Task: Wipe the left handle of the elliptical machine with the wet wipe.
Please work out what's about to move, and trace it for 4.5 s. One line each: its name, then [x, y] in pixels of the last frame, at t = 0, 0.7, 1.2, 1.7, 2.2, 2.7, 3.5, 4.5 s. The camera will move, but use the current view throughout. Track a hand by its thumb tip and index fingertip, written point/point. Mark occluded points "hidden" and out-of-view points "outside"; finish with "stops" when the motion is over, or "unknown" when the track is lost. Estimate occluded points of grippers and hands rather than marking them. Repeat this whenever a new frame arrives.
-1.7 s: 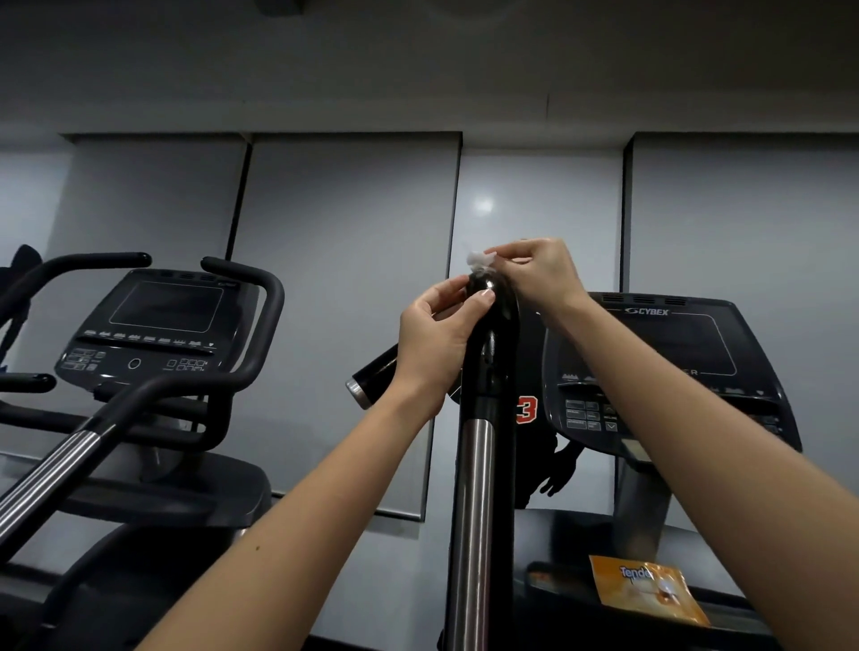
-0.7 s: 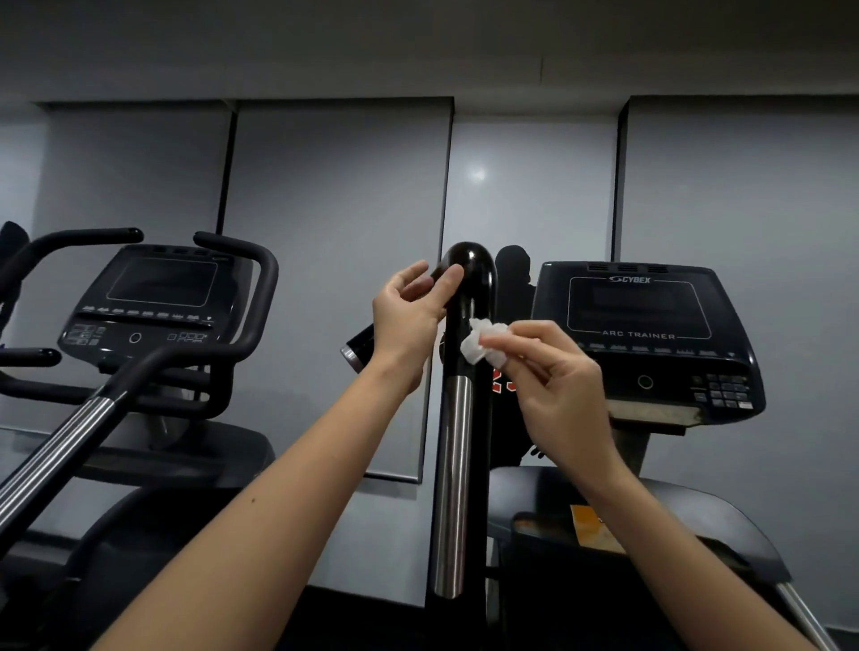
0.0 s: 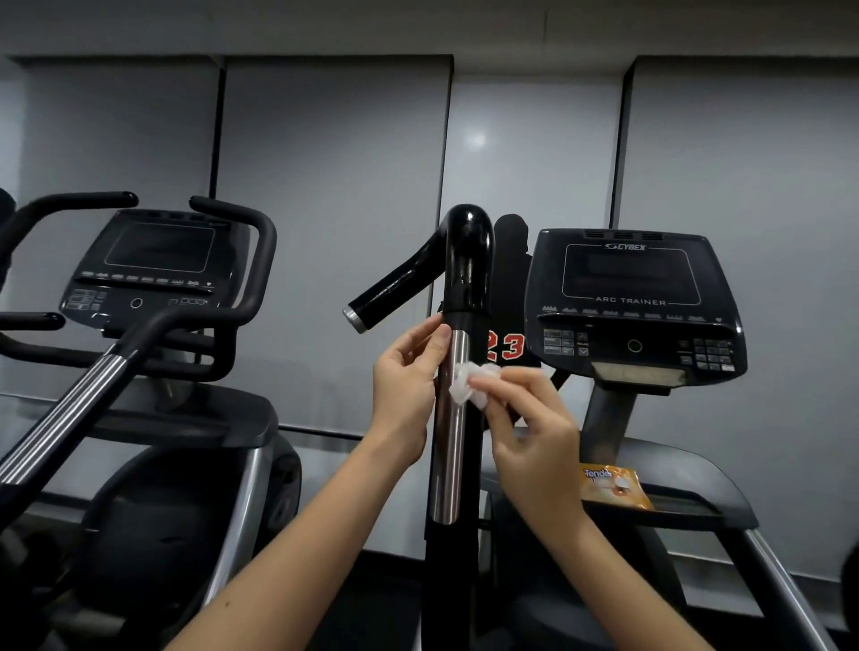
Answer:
white wet wipe: [472, 383] [476, 336] [472, 335] [454, 262] [449, 380] [430, 417] [463, 377] [435, 493]
left hand: [447, 330]/[452, 317] [450, 328]/[446, 314] [468, 335]/[466, 337] [445, 223]/[438, 223] [450, 393]/[454, 368] [430, 405]/[452, 396] [447, 404]/[459, 373] [451, 505]/[441, 495]
right hand: [479, 391]/[471, 370] [475, 347]/[479, 321] [495, 340]/[475, 316] [491, 327]/[488, 298] [481, 395]/[483, 358] [479, 404]/[487, 362] [481, 449]/[481, 411] [493, 465]/[481, 445]

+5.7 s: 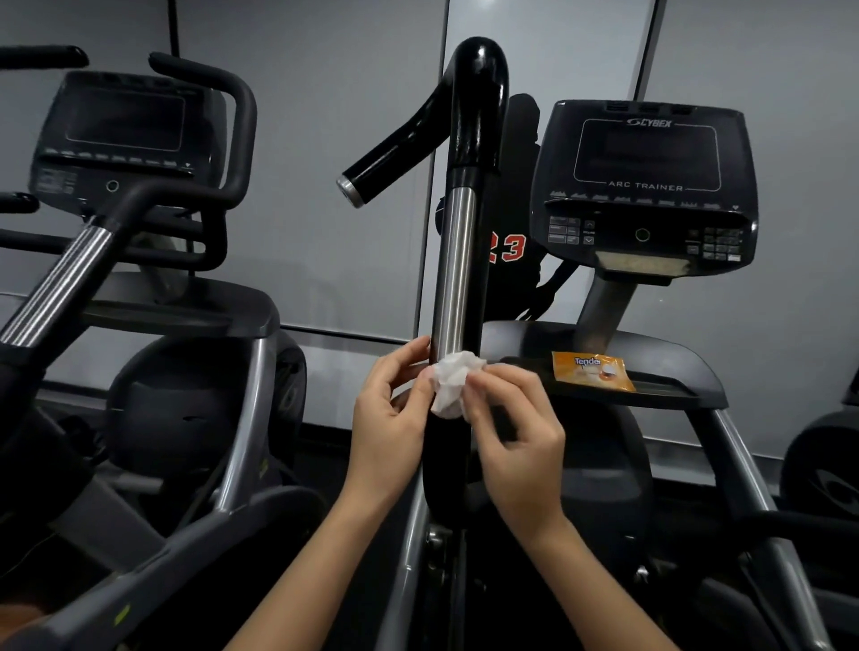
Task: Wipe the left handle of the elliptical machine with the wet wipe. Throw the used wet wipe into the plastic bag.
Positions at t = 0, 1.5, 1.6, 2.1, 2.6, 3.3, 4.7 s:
white wet wipe: [454, 381] [431, 330] [427, 292] [464, 303] [420, 379] [503, 426] outside
left hand: [433, 369]/[434, 336] [406, 310]/[408, 311] [416, 285]/[414, 281] [453, 316]/[448, 285] [422, 389]/[422, 371] [477, 440]/[499, 395] outside
right hand: [468, 391]/[467, 367] [487, 381]/[480, 350] [484, 378]/[484, 343] [472, 386]/[479, 344] [476, 393]/[479, 354] [526, 413]/[520, 388] outside

